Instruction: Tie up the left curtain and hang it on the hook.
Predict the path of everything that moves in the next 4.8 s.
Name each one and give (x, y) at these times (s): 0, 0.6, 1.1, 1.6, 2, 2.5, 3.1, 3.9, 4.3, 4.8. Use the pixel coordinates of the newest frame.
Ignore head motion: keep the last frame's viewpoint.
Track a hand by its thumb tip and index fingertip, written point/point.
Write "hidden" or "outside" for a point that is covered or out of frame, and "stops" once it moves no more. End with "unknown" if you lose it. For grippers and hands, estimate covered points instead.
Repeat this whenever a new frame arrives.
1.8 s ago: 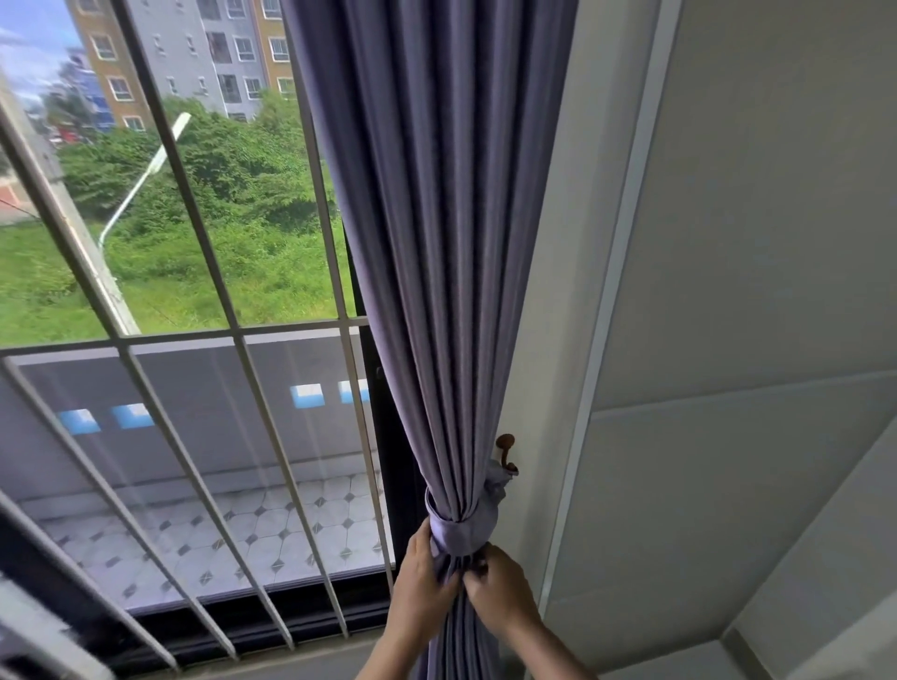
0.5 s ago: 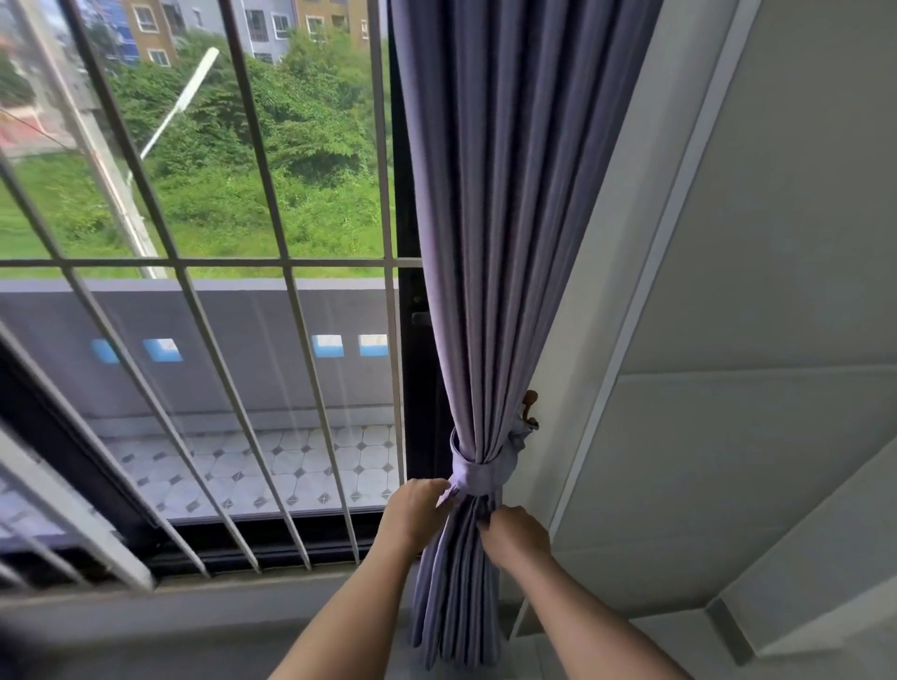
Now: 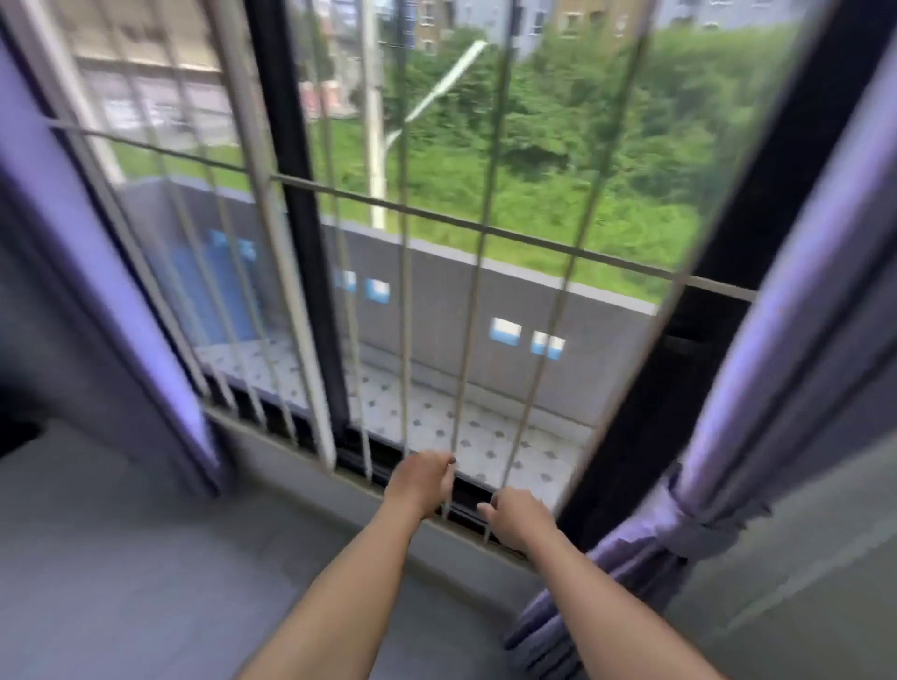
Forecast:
purple pleated curtain: (98, 287) (98, 287) (98, 287) (98, 287) (98, 287) outside outside outside outside outside
left hand: (449, 463)/(454, 463) outside/(19, 391) outside outside outside outside outside outside outside outside
right hand: (479, 505)/(494, 523) (143, 402)/(163, 415) outside/(13, 338) outside outside outside outside outside outside outside

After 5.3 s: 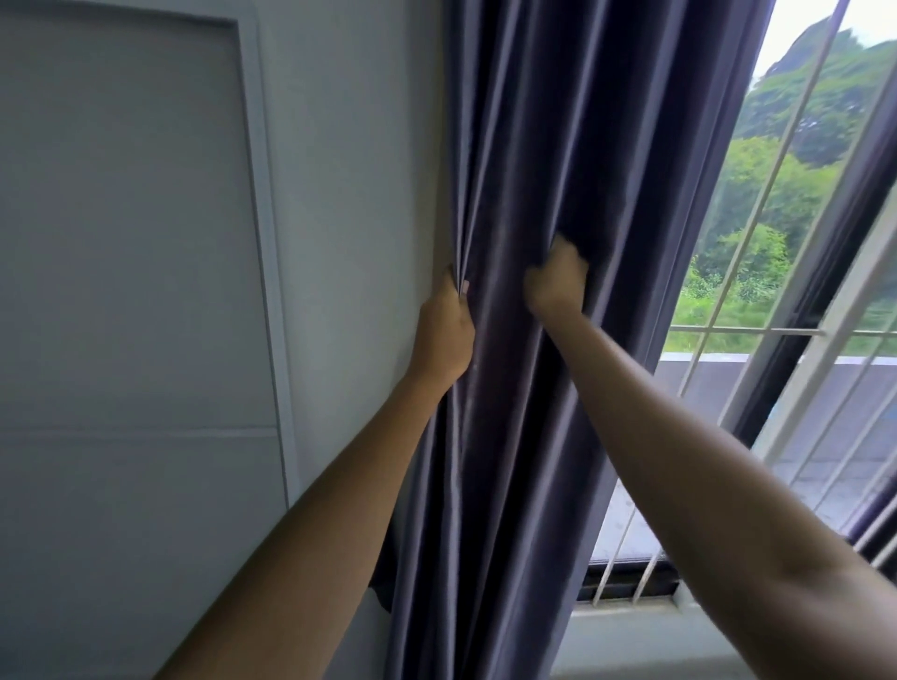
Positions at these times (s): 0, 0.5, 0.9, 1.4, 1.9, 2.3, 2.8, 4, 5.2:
purple pleated curtain: (554, 322) (548, 338) (555, 328) (555, 328) (550, 324) (550, 326) (546, 328) (548, 339) (544, 339)
left hand: (461, 286)/(464, 272) (459, 283)/(465, 276) (470, 277)/(475, 266) (485, 316)/(476, 281) (451, 349)/(460, 311) (449, 348)/(467, 316) (457, 350)/(469, 317) (483, 375)/(473, 382) (461, 386)/(466, 375)
right hand: (541, 271)/(545, 247) (484, 421)/(469, 409) (470, 447)/(456, 430) (456, 473)/(443, 472) (501, 381)/(509, 319) (557, 267)/(601, 206) (509, 381)/(490, 377) (467, 489)/(454, 469) (546, 339)/(556, 324)

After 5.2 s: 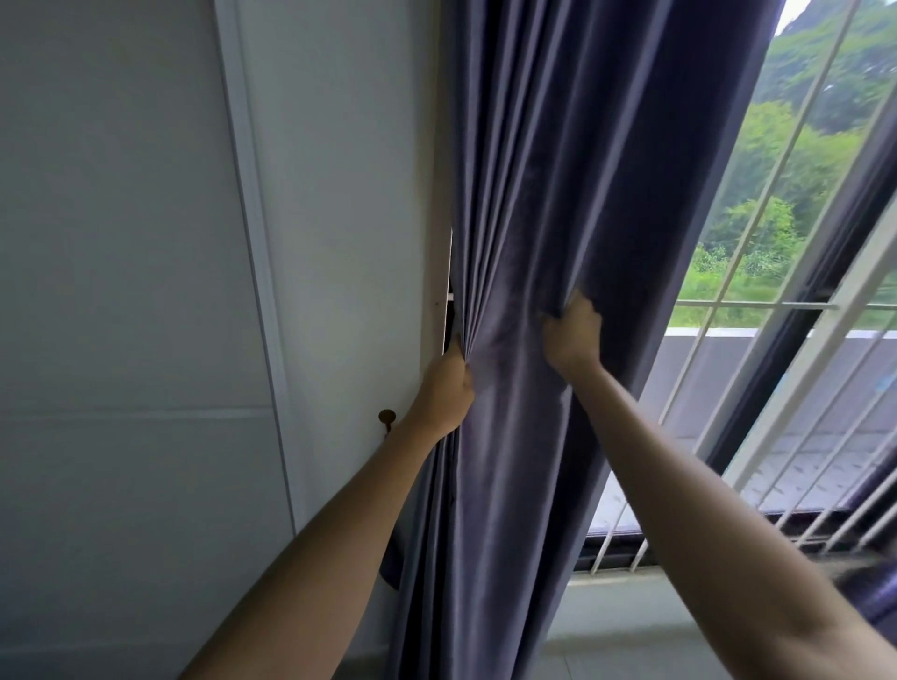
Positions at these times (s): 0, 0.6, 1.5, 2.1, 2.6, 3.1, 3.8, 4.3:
purple pleated curtain: (547, 315) (536, 324) (540, 326) (539, 320) (525, 313) (493, 313) (477, 306) (427, 284)
left hand: (460, 364)/(466, 354) (457, 373)/(463, 379) (478, 346)/(475, 333) (472, 351)/(474, 328) (467, 346)/(476, 319) (480, 343)/(479, 331) (474, 366)/(461, 331) (428, 352)/(428, 328)
right hand: (549, 315)/(559, 300) (492, 419)/(482, 424) (470, 471)/(457, 446) (566, 294)/(585, 249) (593, 338)/(575, 327) (497, 441)/(482, 445) (438, 428)/(469, 368) (408, 406)/(426, 341)

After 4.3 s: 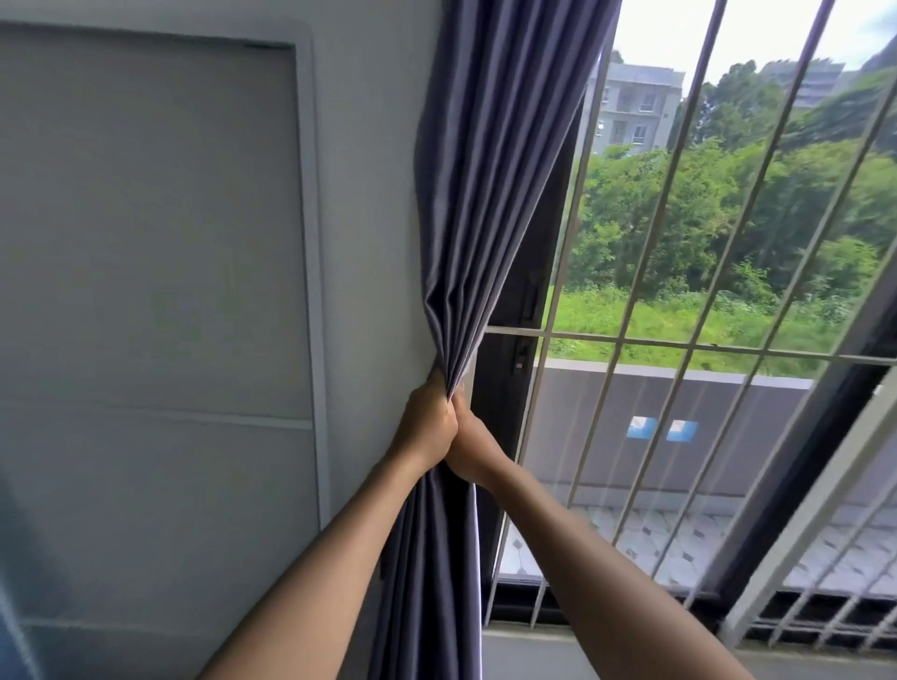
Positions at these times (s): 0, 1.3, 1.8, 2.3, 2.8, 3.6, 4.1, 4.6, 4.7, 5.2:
purple pleated curtain: (460, 315) (491, 344) (497, 354) (513, 339) (514, 337) (520, 350) (521, 357) (514, 364) (512, 366) (506, 370)
left hand: (456, 379)/(458, 356) (495, 429)/(480, 422) (520, 414)/(480, 377) (507, 381)/(499, 373) (517, 391)/(518, 391) (488, 442)/(472, 415) (492, 452)/(496, 429) (481, 454)/(469, 443) (480, 462)/(470, 446) (496, 459)/(484, 450)
right hand: (434, 429)/(456, 368) (453, 497)/(471, 437) (490, 496)/(480, 455) (478, 467)/(522, 409) (503, 475)/(502, 413) (519, 495)/(501, 482) (532, 501)/(523, 494) (496, 511)/(510, 479) (505, 508)/(517, 470) (492, 522)/(513, 459)

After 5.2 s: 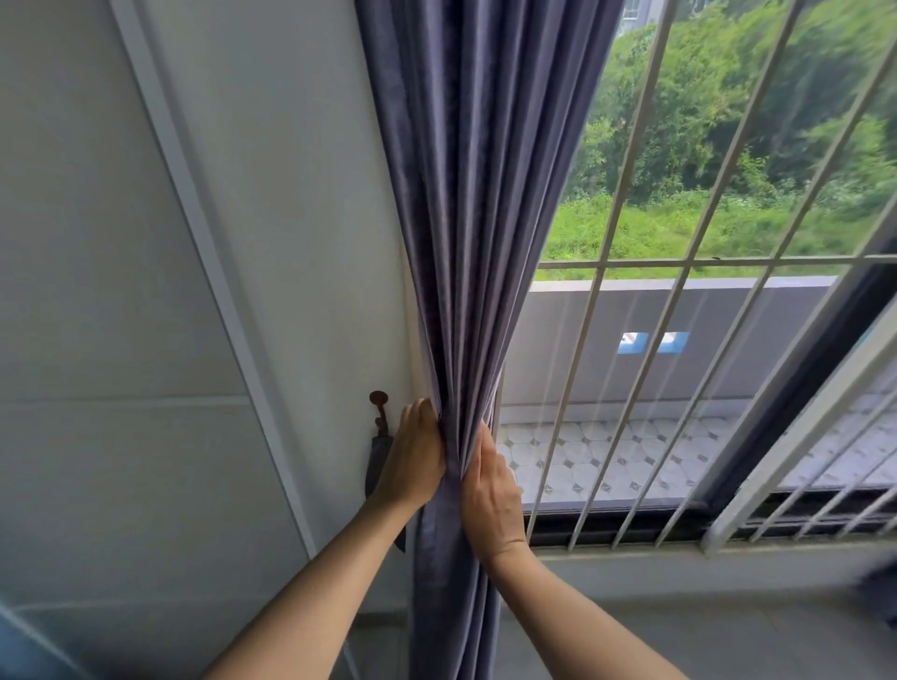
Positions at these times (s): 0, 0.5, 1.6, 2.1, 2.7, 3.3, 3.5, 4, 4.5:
left hand: (460, 421)/(448, 410) (438, 412)/(452, 405) (448, 434)/(443, 395) (425, 432)/(422, 424) (438, 423)/(422, 414) (427, 413)/(437, 422) (436, 421)/(444, 432) (441, 428)/(463, 418) (462, 419)/(453, 424)
right hand: (463, 486)/(480, 418) (476, 494)/(475, 423) (471, 498)/(480, 429) (474, 476)/(473, 426) (468, 477)/(477, 419) (463, 491)/(472, 431) stops

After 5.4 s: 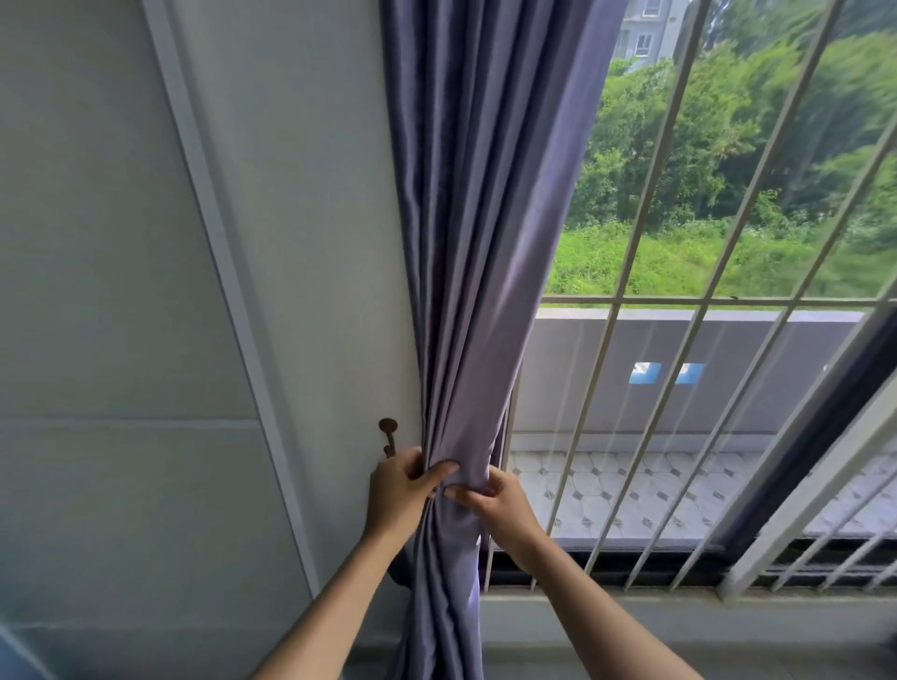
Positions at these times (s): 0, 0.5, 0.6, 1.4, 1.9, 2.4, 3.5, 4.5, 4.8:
purple pleated curtain: (471, 329) (469, 335) (478, 339) (472, 323) (475, 335) (481, 341) (481, 340) (482, 364) (479, 353)
purple fabric tieback: (401, 565) (401, 565) (401, 565) (401, 565) (401, 565) (401, 565) (401, 565) (399, 568) (408, 603)
left hand: (452, 463)/(436, 481) (464, 455)/(450, 441) (460, 470)/(463, 450) (445, 441)/(445, 447) (449, 448)/(447, 449) (452, 451)/(450, 463) (378, 445)/(388, 439) (385, 500)/(394, 526) (398, 555)/(410, 559)
right hand: (449, 493)/(451, 478) (459, 472)/(460, 472) (463, 473)/(463, 471) (449, 478)/(445, 448) (457, 476)/(473, 465) (470, 475)/(469, 486) (469, 479)/(462, 485) (470, 470)/(474, 484) (470, 470)/(473, 481)

